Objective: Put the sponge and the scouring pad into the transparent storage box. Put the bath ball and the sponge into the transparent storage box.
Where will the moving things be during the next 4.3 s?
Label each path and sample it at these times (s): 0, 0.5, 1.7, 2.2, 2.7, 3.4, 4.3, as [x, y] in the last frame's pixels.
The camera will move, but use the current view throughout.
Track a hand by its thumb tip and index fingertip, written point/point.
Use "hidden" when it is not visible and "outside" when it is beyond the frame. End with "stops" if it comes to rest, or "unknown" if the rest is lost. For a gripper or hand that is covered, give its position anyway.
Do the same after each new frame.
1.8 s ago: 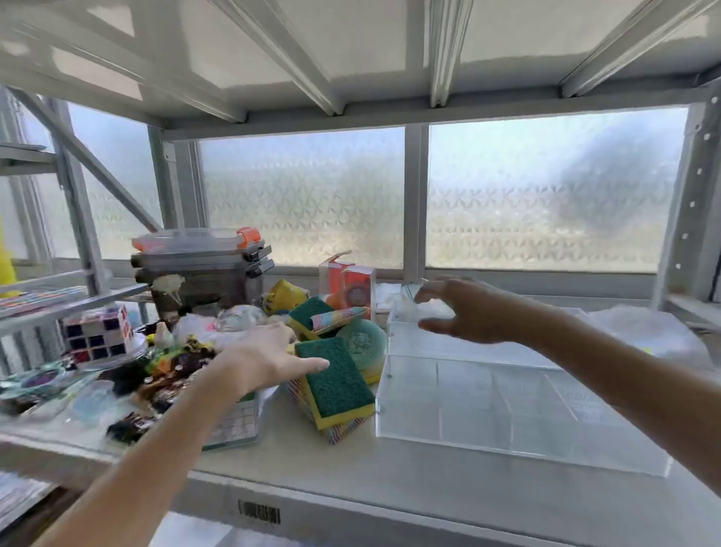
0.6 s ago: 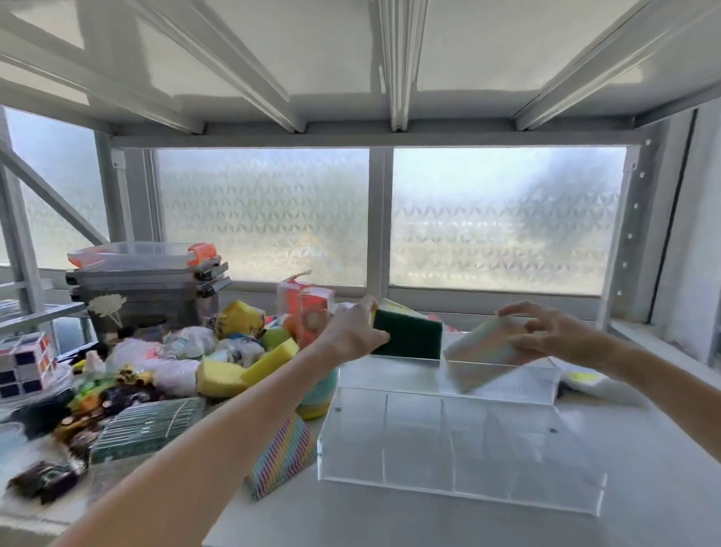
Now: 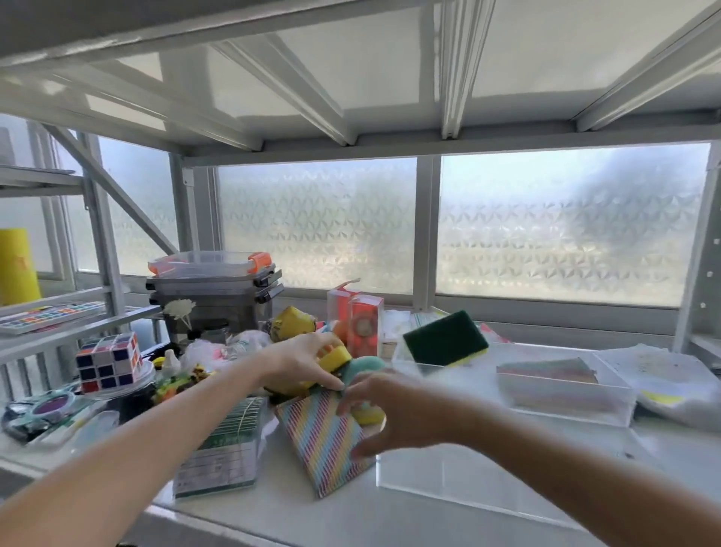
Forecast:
green and yellow rectangular sponge: [329, 360] [299, 308] [458, 349] stops
rainbow striped scouring pad: [321, 440] [301, 419] [555, 369] stops
wavy yellow sponge: [287, 387] [287, 387] [298, 407] [325, 319] [398, 419] [409, 425] [409, 425]
teal round bath ball: [364, 372] [364, 372] [356, 386] [470, 334] [624, 471] [632, 470] [632, 470]
beige round bath ball: hidden hidden hidden [369, 369] [364, 369] [358, 370] [551, 447]
yellow oval loofah pad: [368, 413] [368, 413] [368, 413] [368, 413] [368, 413] [350, 402] [462, 419]
left hand: [350, 386]/[344, 360] [287, 290]/[288, 298] [301, 409]/[295, 375] [321, 315]/[312, 316] [408, 393]/[389, 376] [360, 392]/[345, 389] [465, 390]/[456, 365]
right hand: [350, 457]/[336, 413] [338, 444]/[323, 418] [350, 397]/[345, 366] [456, 313]/[451, 294] [582, 455]/[609, 456] [359, 391]/[357, 358] [573, 441]/[534, 448]

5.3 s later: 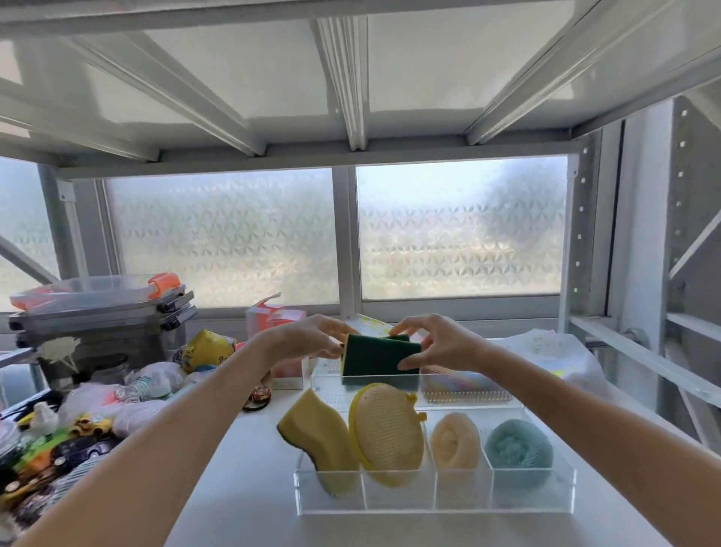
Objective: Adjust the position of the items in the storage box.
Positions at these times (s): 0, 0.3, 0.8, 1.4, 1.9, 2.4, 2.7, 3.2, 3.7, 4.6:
green and yellow rectangular sponge: [381, 360] [377, 363] [364, 364] [365, 365] [365, 365] [365, 365] [365, 365] [365, 365] [366, 375] [359, 374]
left hand: [343, 355]/[359, 343] [345, 352]/[358, 339] [348, 361]/[353, 342] [373, 331]/[376, 305] [440, 363]/[421, 359] [443, 369]/[428, 362] [397, 315]/[403, 315] [413, 319]/[420, 317] [383, 353]/[378, 351] [365, 347]/[365, 335]
right hand: [399, 366]/[390, 336] [405, 360]/[394, 342] [389, 360]/[392, 338] [447, 353]/[445, 335] [479, 363]/[477, 368] [482, 365]/[476, 366] [485, 365]/[478, 365] [485, 362]/[478, 364] [481, 361]/[477, 364] [497, 364]/[487, 354]

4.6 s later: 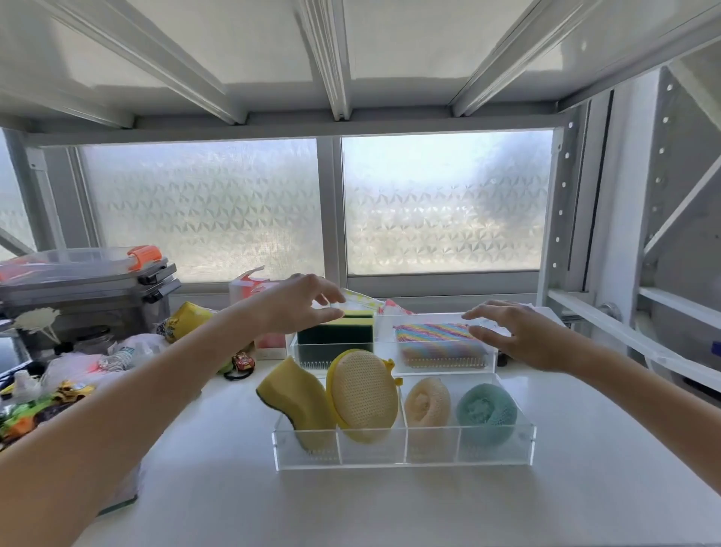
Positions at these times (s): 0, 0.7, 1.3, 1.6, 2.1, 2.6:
wavy yellow sponge: [297, 401] [301, 399] [301, 401] [303, 402] [307, 415] [312, 425]
left hand: [343, 313]/[344, 303] [306, 385]/[296, 354] [305, 382]/[288, 362] [305, 379]/[288, 361] [349, 353]/[322, 350] [374, 382]/[357, 361]
right hand: [470, 329]/[461, 321] [482, 426]/[464, 398] [477, 435]/[463, 398] [479, 409]/[463, 385] [475, 390]/[464, 384] [430, 426]/[413, 391]

